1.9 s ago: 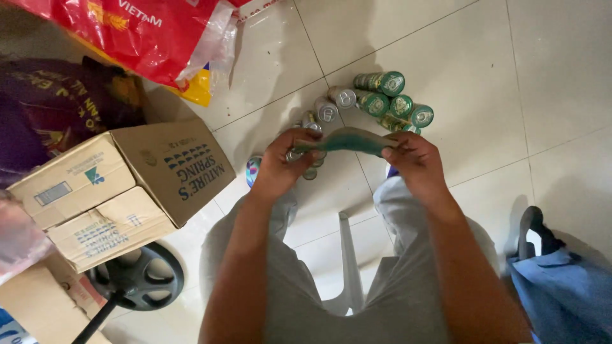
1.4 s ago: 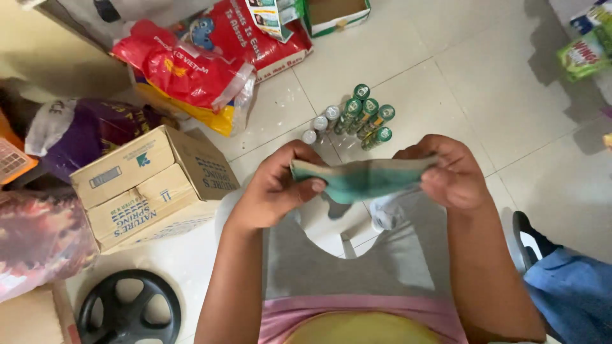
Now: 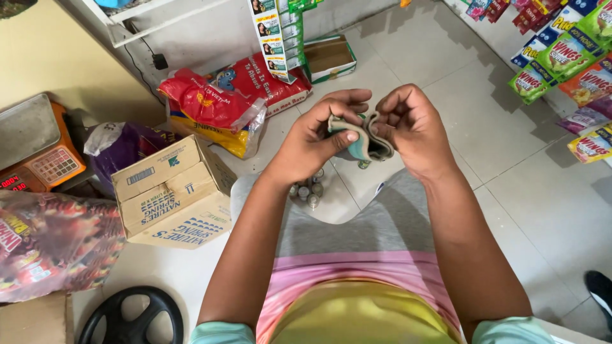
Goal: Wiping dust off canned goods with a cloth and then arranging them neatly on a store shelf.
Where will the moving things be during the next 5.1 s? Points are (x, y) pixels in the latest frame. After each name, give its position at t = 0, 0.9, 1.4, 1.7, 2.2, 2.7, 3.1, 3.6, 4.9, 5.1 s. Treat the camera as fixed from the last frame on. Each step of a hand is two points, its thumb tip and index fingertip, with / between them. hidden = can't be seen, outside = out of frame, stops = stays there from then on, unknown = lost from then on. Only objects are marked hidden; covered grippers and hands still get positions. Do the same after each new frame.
teal and blue striped cloth: (361, 141) (347, 150) (349, 152) (349, 155) (351, 153) (350, 160) (359, 159) (362, 161) (364, 149) (365, 149)
left hand: (358, 137)/(357, 124) (350, 145)/(339, 133) (351, 152)/(339, 140) (355, 156)/(338, 138) (351, 149)/(347, 140) (356, 158)/(351, 140) (351, 160)/(345, 131) (349, 143)/(341, 137) (354, 157)/(347, 126) (350, 157)/(349, 130)
right hand: (375, 123)/(386, 111) (359, 164)/(367, 125) (362, 159)/(370, 144) (368, 155)/(373, 140) (370, 158)/(370, 139) (368, 161)/(376, 146) (384, 151)/(392, 141) (391, 142)/(398, 133) (374, 153)/(378, 128) (371, 153)/(378, 131)

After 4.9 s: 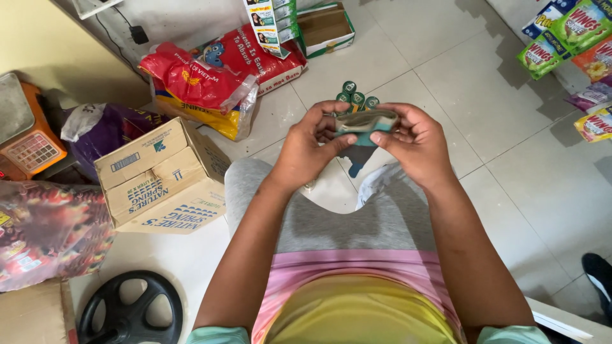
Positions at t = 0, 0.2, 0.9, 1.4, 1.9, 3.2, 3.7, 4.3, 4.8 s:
teal and blue striped cloth: (363, 132) (364, 132) (354, 144) (354, 140) (367, 145) (397, 140) (391, 151) (387, 140) (410, 83)
left hand: (352, 141)/(345, 107) (349, 141)/(347, 112) (341, 130)/(331, 107) (346, 137)/(329, 97) (339, 142)/(347, 90) (385, 160)/(403, 144) (386, 177)/(401, 164) (382, 172)/(395, 159) (350, 121)/(349, 115)
right hand: (374, 136)/(378, 108) (371, 137)/(378, 112) (365, 148)/(360, 141) (368, 134)/(366, 128) (389, 137)/(384, 130) (422, 141)/(392, 139) (409, 148)/(390, 144) (406, 145)/(399, 145) (420, 81)/(429, 82)

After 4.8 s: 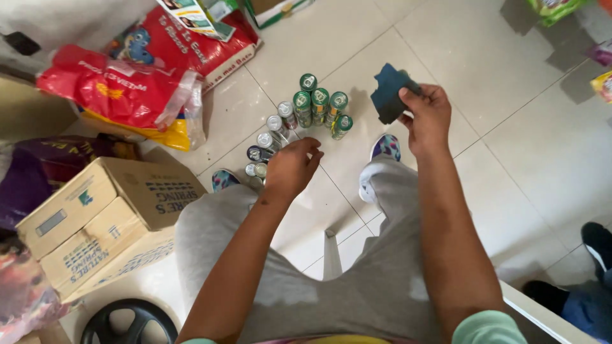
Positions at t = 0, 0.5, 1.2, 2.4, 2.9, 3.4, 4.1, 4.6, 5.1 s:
teal and blue striped cloth: (392, 93) (365, 100) (370, 97) (314, 322) outside outside outside (353, 343) outside
green Mega sardines can: (343, 125) (337, 121) (346, 133) (301, 289) (328, 327) outside outside (335, 343) (307, 312)
left hand: (319, 155)/(317, 146) (333, 133)/(347, 116) (337, 140)/(343, 130) (270, 255)/(326, 257) (302, 285)/(368, 304) outside/(332, 307) (321, 324)/(364, 284) (298, 306)/(345, 276) (264, 290)/(315, 260)
right hand: (405, 91)/(417, 89) (368, 104)/(379, 98) (374, 100)/(384, 94) outside outside outside outside/(381, 337) outside outside

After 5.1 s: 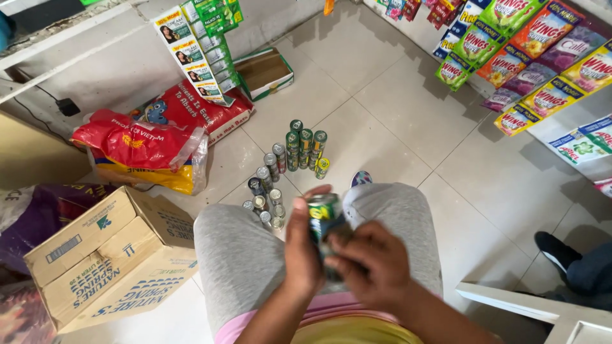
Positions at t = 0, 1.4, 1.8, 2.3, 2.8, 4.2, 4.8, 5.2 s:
teal and blue striped cloth: (337, 241) (357, 228) (367, 214) (362, 229) (347, 247) (351, 211) (354, 229) (337, 239)
green Mega sardines can: (324, 222) (337, 237) (354, 250) (346, 248) (331, 225) (336, 234) (334, 235) (333, 240)
left hand: (295, 202)/(326, 190) (313, 203)/(346, 194) (326, 214)/(357, 210) (322, 217)/(353, 208) (304, 210)/(331, 200) (311, 205)/(343, 204) (308, 205)/(342, 197) (312, 206)/(336, 200)
right hand: (329, 261)/(334, 242) (346, 239)/(358, 221) (359, 217)/(368, 199) (350, 238)/(362, 220) (332, 257)/(342, 233) (341, 222)/(349, 207) (343, 238)/(351, 220) (320, 271)/(338, 223)

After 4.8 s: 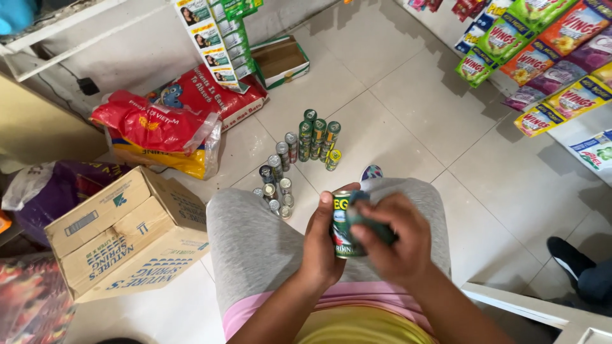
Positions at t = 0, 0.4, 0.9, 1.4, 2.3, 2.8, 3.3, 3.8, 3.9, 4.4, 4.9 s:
teal and blue striped cloth: (368, 220) (350, 229) (362, 219) (380, 202) (362, 203) (362, 234) (357, 241) (366, 208) (358, 233) (374, 202) (375, 206)
green Mega sardines can: (346, 226) (345, 231) (344, 236) (348, 224) (345, 225) (348, 208) (344, 209) (360, 243) (348, 211) (371, 249) (367, 241)
left hand: (321, 194)/(356, 187) (325, 195)/(349, 190) (321, 198)/(346, 195) (322, 196)/(353, 201) (319, 198)/(349, 195) (324, 201)/(345, 185) (317, 199)/(346, 188) (334, 205)/(360, 196) (318, 198)/(347, 187) (346, 216)/(368, 207) (340, 208)/(369, 206)
right hand: (356, 228)/(365, 210) (331, 260)/(352, 213) (352, 243)/(371, 208) (411, 178)/(381, 182) (358, 216)/(367, 187) (353, 239)/(374, 224) (338, 256)/(366, 230) (361, 218)/(380, 203) (344, 241)/(363, 224) (364, 207)/(379, 196) (368, 213)/(381, 201)

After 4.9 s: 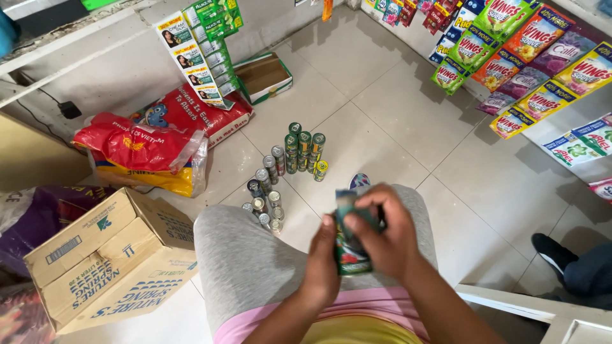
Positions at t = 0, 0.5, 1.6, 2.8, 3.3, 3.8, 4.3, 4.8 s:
teal and blue striped cloth: (356, 213) (346, 242) (335, 261) (341, 257) (349, 225) (353, 212) (357, 222) (345, 248)
green Mega sardines can: (352, 248) (335, 221) (323, 226) (329, 221) (340, 249) (341, 240) (342, 243) (337, 217)
left hand: (324, 217)/(352, 214) (310, 216)/(333, 209) (291, 213)/(322, 208) (306, 215)/(334, 218) (319, 215)/(349, 215) (318, 212)/(350, 207) (321, 213)/(351, 210) (308, 210)/(341, 213)
right hand: (350, 221)/(362, 207) (340, 249)/(352, 235) (323, 271)/(336, 257) (330, 266)/(343, 255) (342, 235)/(358, 226) (344, 217)/(357, 207) (344, 232)/(359, 220) (333, 259)/(347, 248)

